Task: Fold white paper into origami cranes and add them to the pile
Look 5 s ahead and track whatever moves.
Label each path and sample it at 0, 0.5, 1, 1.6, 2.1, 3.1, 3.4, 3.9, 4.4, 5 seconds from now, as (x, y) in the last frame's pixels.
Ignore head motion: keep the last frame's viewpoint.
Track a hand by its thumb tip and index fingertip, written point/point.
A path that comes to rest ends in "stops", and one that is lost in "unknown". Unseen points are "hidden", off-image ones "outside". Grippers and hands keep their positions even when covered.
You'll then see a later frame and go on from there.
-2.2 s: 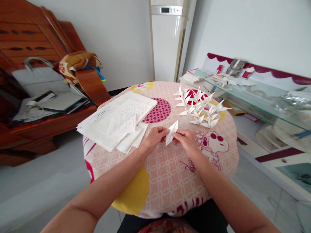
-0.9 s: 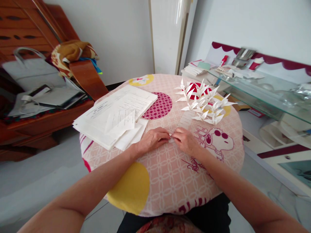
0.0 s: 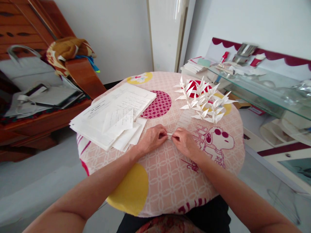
partly folded white paper crane: (170, 135) (170, 135) (169, 135) (169, 135) (170, 135) (167, 117) stops
left hand: (166, 136)/(166, 139) (164, 136)/(165, 139) (164, 136)/(164, 139) (163, 136)/(164, 136) (164, 136)/(168, 132) (169, 115)/(167, 112) (169, 116)/(167, 111) (168, 118)/(166, 112) (167, 118)/(162, 116) (167, 119)/(164, 116)
right hand: (174, 137)/(173, 142) (174, 137)/(173, 142) (174, 137)/(173, 141) (175, 138)/(173, 140) (179, 139)/(174, 138) (168, 117)/(169, 122) (168, 117)/(169, 122) (170, 115)/(171, 123) (169, 118)/(169, 122) (169, 119)/(169, 123)

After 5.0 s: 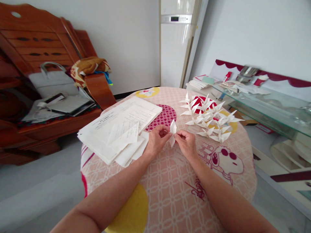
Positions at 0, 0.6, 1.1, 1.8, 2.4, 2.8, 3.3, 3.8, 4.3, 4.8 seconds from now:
left hand: (172, 134)/(169, 132) (171, 134)/(170, 136) (172, 135)/(170, 136) (173, 136)/(172, 138) (172, 135)/(171, 137) (172, 136)/(170, 138) (174, 135)/(172, 139) (175, 134)/(171, 136) stops

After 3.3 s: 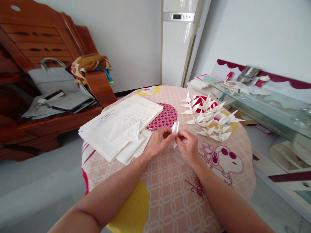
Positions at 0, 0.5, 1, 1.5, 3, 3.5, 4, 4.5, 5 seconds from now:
partly folded white paper crane: (175, 133) (174, 133) (174, 132) (174, 133) (173, 139) (173, 141) stops
left hand: (175, 133)/(173, 138) (176, 133)/(172, 135) (176, 133)/(172, 133) (176, 134)/(172, 133) (175, 136)/(172, 128) (172, 140)/(171, 128) (167, 142)/(173, 142) (172, 149)/(175, 145) (169, 143)/(173, 144)
right hand: (176, 135)/(176, 140) (175, 136)/(174, 138) (178, 135)/(175, 136) (175, 136)/(176, 135) (174, 138)/(176, 144) (175, 142)/(177, 147) (177, 143)/(172, 145) (178, 146)/(172, 145) (176, 146)/(173, 145)

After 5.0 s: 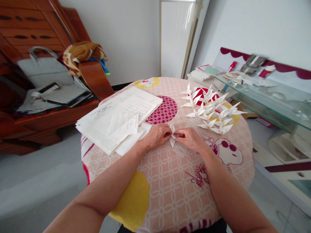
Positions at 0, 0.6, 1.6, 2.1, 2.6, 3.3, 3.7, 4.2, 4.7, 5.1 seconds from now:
partly folded white paper crane: (173, 136) (172, 135) (172, 134) (172, 134) (172, 134) (172, 134) (172, 132) (173, 127) (174, 128) (179, 127)
left hand: (168, 136)/(172, 137) (168, 132)/(168, 134) (167, 132)/(166, 135) (167, 132)/(167, 135) (168, 133)/(171, 133) (167, 134)/(169, 125) (172, 132)/(170, 125) (174, 128)/(171, 118) (175, 129)/(174, 121) (175, 127)/(173, 128)
right hand: (176, 139)/(173, 138) (176, 134)/(178, 138) (175, 133)/(175, 136) (175, 133)/(175, 135) (174, 134)/(176, 135) (174, 134)/(174, 133) (172, 131)/(174, 132) (173, 128)/(173, 128) (176, 129)/(176, 131) (176, 129)/(177, 127)

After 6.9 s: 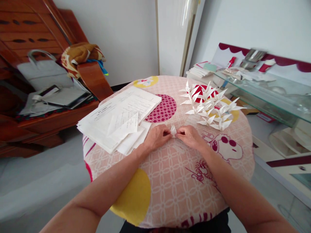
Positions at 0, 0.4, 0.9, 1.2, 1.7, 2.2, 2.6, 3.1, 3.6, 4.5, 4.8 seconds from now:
partly folded white paper crane: (173, 132) (173, 132) (174, 131) (174, 130) (175, 122) (173, 116) (176, 115) (178, 115) (177, 116) (172, 118) (173, 119)
left hand: (170, 135)/(169, 138) (170, 133)/(168, 137) (170, 133)/(169, 133) (173, 134)/(170, 133) (176, 128)/(174, 126) (174, 119)/(173, 120) (171, 121)/(174, 119) (174, 121)/(173, 120) (174, 122)/(172, 121) (174, 121)/(171, 123) (174, 122)/(172, 125)
right hand: (176, 135)/(179, 140) (175, 133)/(178, 138) (176, 134)/(177, 136) (176, 133)/(177, 132) (177, 128)/(178, 133) (173, 122)/(174, 126) (175, 120)/(175, 123) (177, 120)/(176, 123) (176, 121)/(176, 124) (176, 122)/(173, 125) (176, 123)/(174, 127)

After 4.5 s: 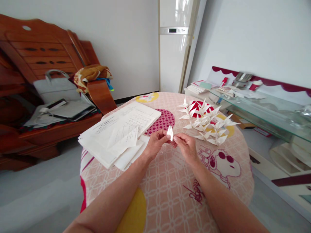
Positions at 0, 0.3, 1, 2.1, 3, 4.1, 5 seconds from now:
partly folded white paper crane: (170, 133) (171, 133) (173, 135) (173, 134) (175, 133) (173, 135) (175, 138)
right hand: (174, 137)/(171, 140) (174, 138)/(172, 142) (173, 140)/(173, 141) (172, 140)/(171, 139) (174, 138)/(176, 145) (176, 137)/(176, 143) (181, 135)/(179, 138)

